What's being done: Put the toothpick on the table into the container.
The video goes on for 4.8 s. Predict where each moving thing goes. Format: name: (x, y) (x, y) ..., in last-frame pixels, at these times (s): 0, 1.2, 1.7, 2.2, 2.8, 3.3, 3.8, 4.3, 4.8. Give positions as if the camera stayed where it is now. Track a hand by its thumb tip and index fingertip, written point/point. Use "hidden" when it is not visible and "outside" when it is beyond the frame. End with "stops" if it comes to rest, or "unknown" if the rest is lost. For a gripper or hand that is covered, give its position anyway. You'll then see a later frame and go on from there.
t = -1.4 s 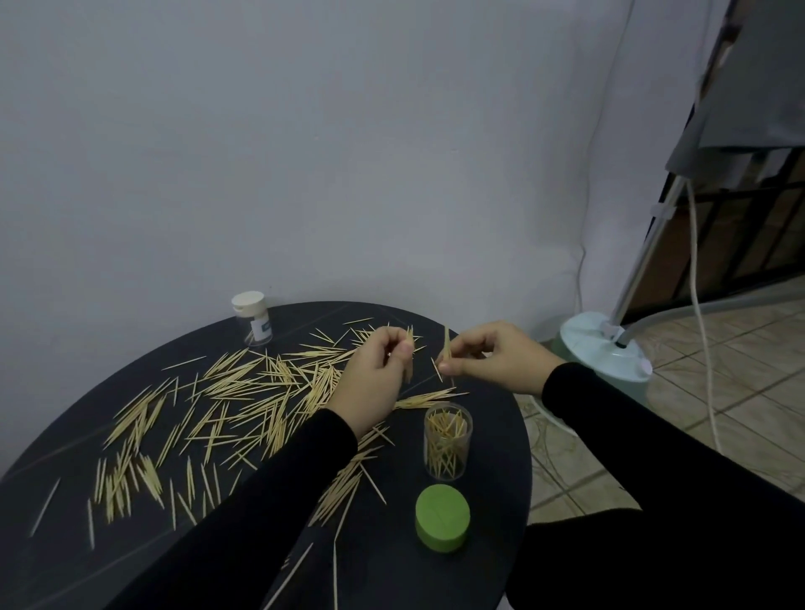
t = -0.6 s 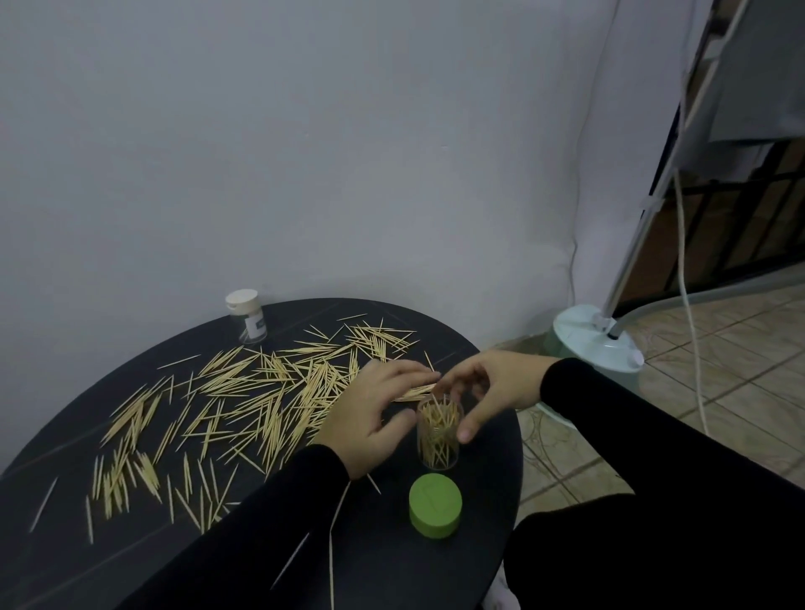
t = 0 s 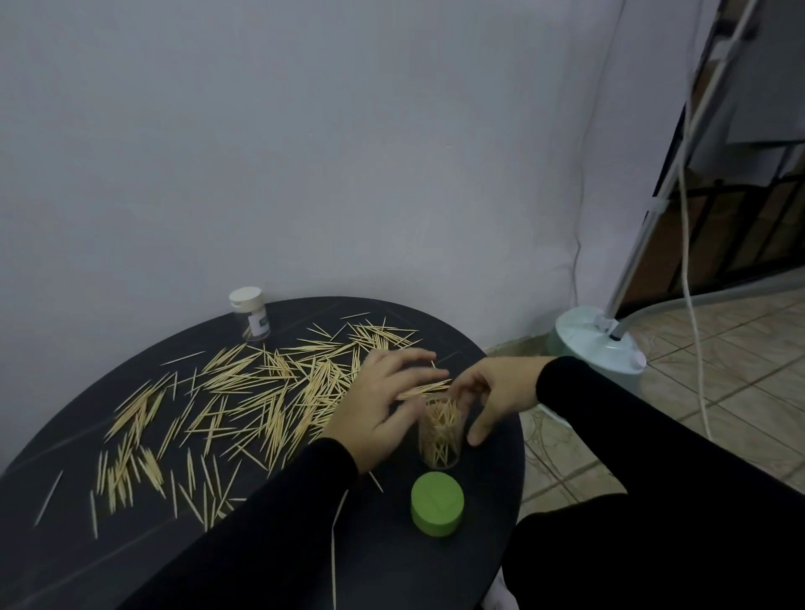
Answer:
small bunch of toothpicks: hidden hidden hidden hidden hidden (383, 377) (399, 339) (433, 390) hidden
small bunch of toothpicks: hidden hidden (426, 388) (417, 390) (416, 389) (434, 375) (440, 349) (444, 383) hidden
left hand: (422, 390)/(447, 370) (393, 383)/(392, 379) (409, 391)/(407, 376) (398, 385)/(399, 378) (390, 383)/(387, 381) (382, 369)/(378, 365) (398, 335)/(402, 340) (435, 386)/(441, 386) (433, 385)/(453, 364)
right hand: (466, 439)/(442, 412) (429, 363)/(425, 365) (423, 397)/(422, 374) (424, 382)/(420, 376) (428, 380)/(428, 381) (434, 372)/(434, 372) (432, 348)/(433, 349) (443, 401)/(441, 396) (455, 437)/(434, 400)

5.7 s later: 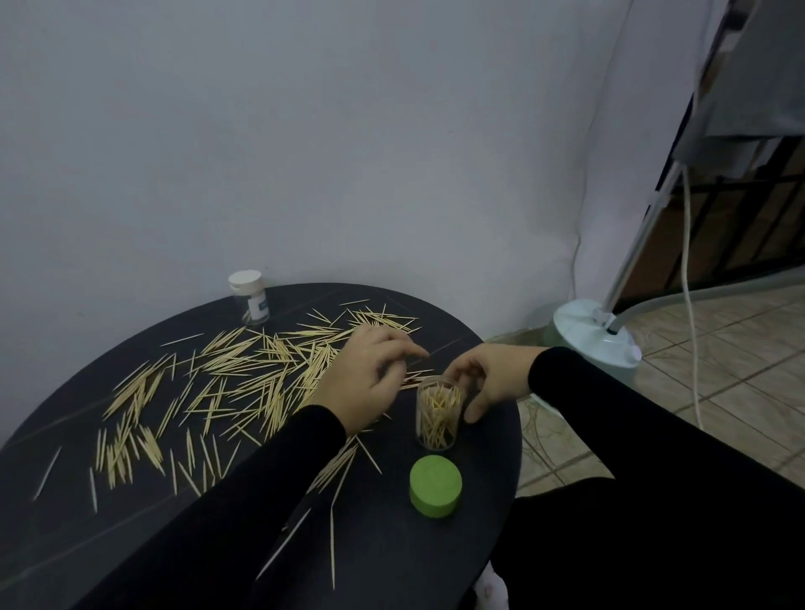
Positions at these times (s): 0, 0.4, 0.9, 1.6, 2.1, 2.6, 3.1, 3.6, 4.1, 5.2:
small bunch of toothpicks: hidden hidden hidden hidden (387, 375) (384, 362) (391, 328) (424, 361) hidden hidden
small bunch of toothpicks: hidden (411, 379) (409, 381) (410, 380) (413, 372) (414, 376) (433, 340) (438, 366) hidden hidden
left hand: (402, 353)/(427, 351) (395, 379)/(391, 368) (384, 373)/(379, 371) (390, 368)/(387, 368) (382, 372)/(380, 364) (376, 359)/(383, 353) (392, 326)/(395, 321) (431, 367)/(430, 364) (424, 379)/(436, 362) (398, 377)/(409, 370)
right hand: (462, 421)/(440, 395) (426, 377)/(420, 360) (420, 368)/(418, 370) (423, 370)/(423, 368) (423, 361)/(418, 365) (412, 366)/(408, 365) (421, 337)/(421, 336) (432, 372)/(433, 368) (447, 404)/(434, 378) (446, 398)/(457, 394)

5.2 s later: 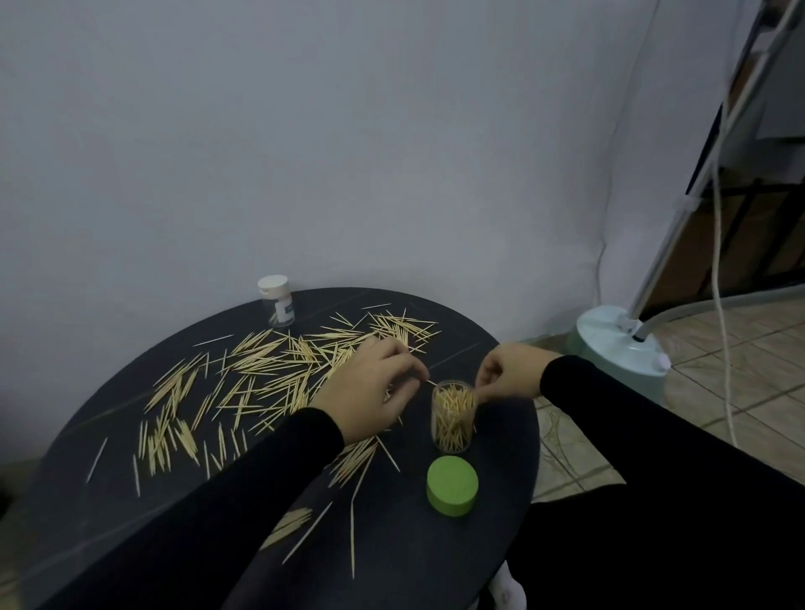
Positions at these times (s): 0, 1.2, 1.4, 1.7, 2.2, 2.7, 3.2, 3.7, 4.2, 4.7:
single wooden toothpick: (352, 540) (352, 540) (354, 543) (373, 465) hidden hidden hidden hidden hidden hidden
small bunch of toothpicks: hidden hidden hidden hidden (371, 399) (371, 399) (378, 392) (385, 389) (397, 387) (398, 389)
left hand: (417, 379)/(428, 372) (352, 508)/(375, 499) (351, 531)/(368, 519) (360, 462)/(362, 461) (350, 407)/(342, 396) (350, 387)/(345, 389) (359, 393)/(355, 391) (359, 386)/(353, 384) (356, 378)/(352, 378) (361, 374)/(357, 375)
right hand: (464, 401)/(475, 397) (424, 392)/(415, 382) (425, 391)/(420, 387) (421, 392)/(418, 390) (379, 393)/(381, 383) (384, 393)/(378, 384) (392, 387)/(384, 378) (399, 379)/(399, 376) (408, 376)/(407, 373) (404, 393)/(395, 378)

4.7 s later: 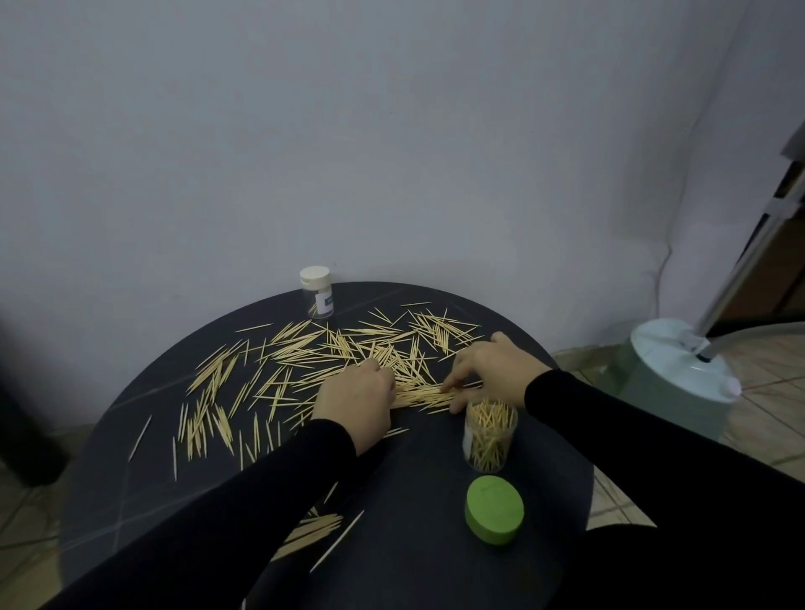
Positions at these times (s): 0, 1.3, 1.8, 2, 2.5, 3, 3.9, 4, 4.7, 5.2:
small bunch of toothpicks: (401, 397) (477, 383) hidden hidden hidden hidden hidden hidden hidden hidden
small bunch of toothpicks: (438, 396) (504, 372) hidden hidden hidden hidden hidden hidden hidden hidden
small bunch of toothpicks: hidden hidden hidden hidden hidden hidden hidden hidden (418, 396) (424, 369)
small bunch of toothpicks: hidden hidden hidden hidden hidden (448, 395) (448, 395) (445, 395) (452, 394) (478, 359)
left hand: (399, 376)/(395, 377) (480, 389)/(486, 388) (479, 398)/(485, 363) (488, 416)/(502, 375) (465, 393)/(481, 365) (443, 407)/(437, 408) (418, 386)/(412, 381) (418, 386)/(412, 381) (411, 386)/(411, 381) (421, 366)/(421, 366)
right hand: (443, 400)/(434, 382) (498, 377)/(494, 373) (506, 418)/(488, 388) (505, 437)/(487, 399) (514, 433)/(492, 408) (475, 399)/(465, 388) (461, 394)/(451, 382) (457, 391)/(448, 381) (462, 382)/(456, 379) (486, 367)/(485, 364)

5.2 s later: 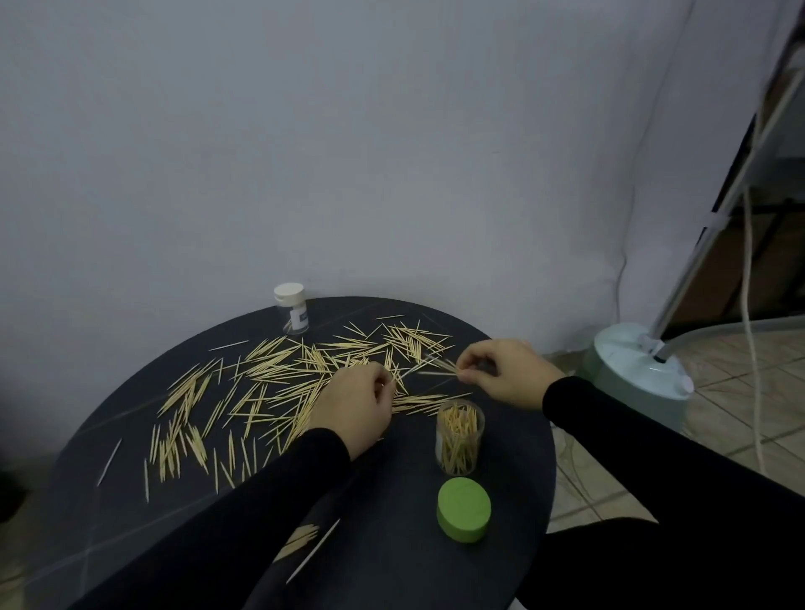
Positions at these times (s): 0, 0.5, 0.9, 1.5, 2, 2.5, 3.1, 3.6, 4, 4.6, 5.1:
clear plastic toothpick container: (459, 438) (459, 438) (459, 438) (459, 438) (459, 438) (445, 442) (441, 439) stops
small bunch of toothpicks: (396, 380) (444, 368) (446, 379) (450, 405) hidden hidden hidden hidden hidden hidden hidden
small bunch of toothpicks: (447, 367) (469, 365) (464, 385) (463, 401) hidden hidden hidden hidden hidden hidden hidden
small bunch of toothpicks: hidden hidden hidden hidden hidden hidden hidden hidden (393, 404) (389, 400) (394, 367)
small bunch of toothpicks: hidden hidden hidden hidden hidden hidden hidden (416, 401) (411, 400) (420, 385) (430, 345)
left hand: (393, 376)/(394, 377) (442, 369)/(448, 367) (443, 386)/(451, 383) (448, 402)/(454, 386) (466, 429)/(470, 420) (451, 404)/(461, 382) (433, 410)/(447, 408) (391, 398)/(390, 386) (392, 396)/(388, 392) (387, 386)/(387, 384) (392, 363)/(392, 357)
right hand: (455, 375)/(453, 373) (465, 384)/(465, 381) (461, 400)/(462, 397) (461, 404)/(466, 399) (473, 439)/(455, 401) (457, 438)/(441, 413) (451, 434)/(436, 406) (440, 398)/(431, 379) (413, 391)/(409, 390) (431, 381)/(427, 385) (435, 356)/(431, 355)

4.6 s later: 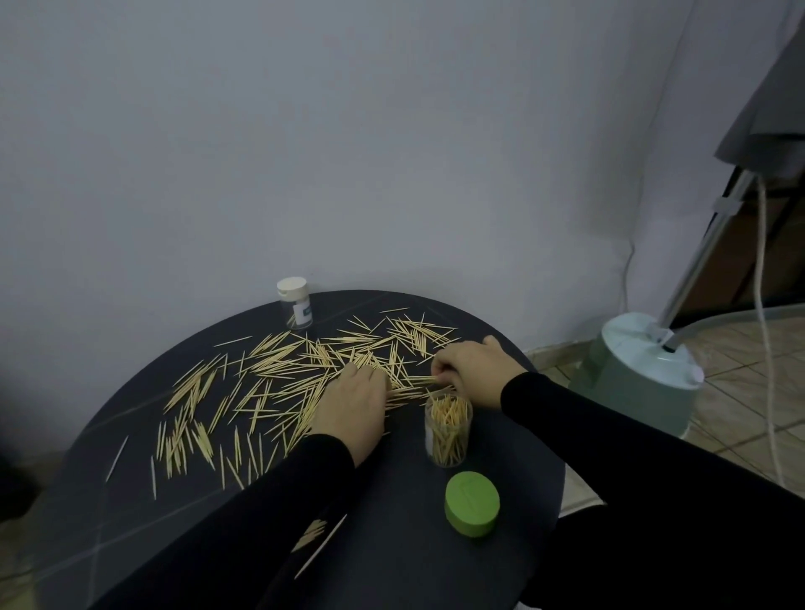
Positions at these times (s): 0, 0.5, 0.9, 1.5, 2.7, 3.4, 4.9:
small bunch of toothpicks: (395, 394) (399, 361) (423, 357) (436, 381) hidden hidden hidden
small bunch of toothpicks: (425, 379) (436, 338) (451, 349) (446, 388) hidden hidden hidden
small bunch of toothpicks: hidden hidden hidden hidden hidden (391, 399) (417, 345)
small bunch of toothpicks: hidden hidden hidden hidden hidden (416, 395) (450, 342)
left hand: (392, 380)/(392, 377) (397, 357)/(396, 351) (429, 362)/(430, 351) (439, 392)/(437, 360) (429, 401)/(444, 381) (391, 389)/(390, 387) (415, 328)/(430, 330)
right hand: (437, 374)/(432, 378) (440, 348)/(436, 347) (446, 363)/(437, 363) (445, 398)/(444, 394) (462, 436)/(444, 397) (425, 379)/(425, 381) (444, 339)/(430, 343)

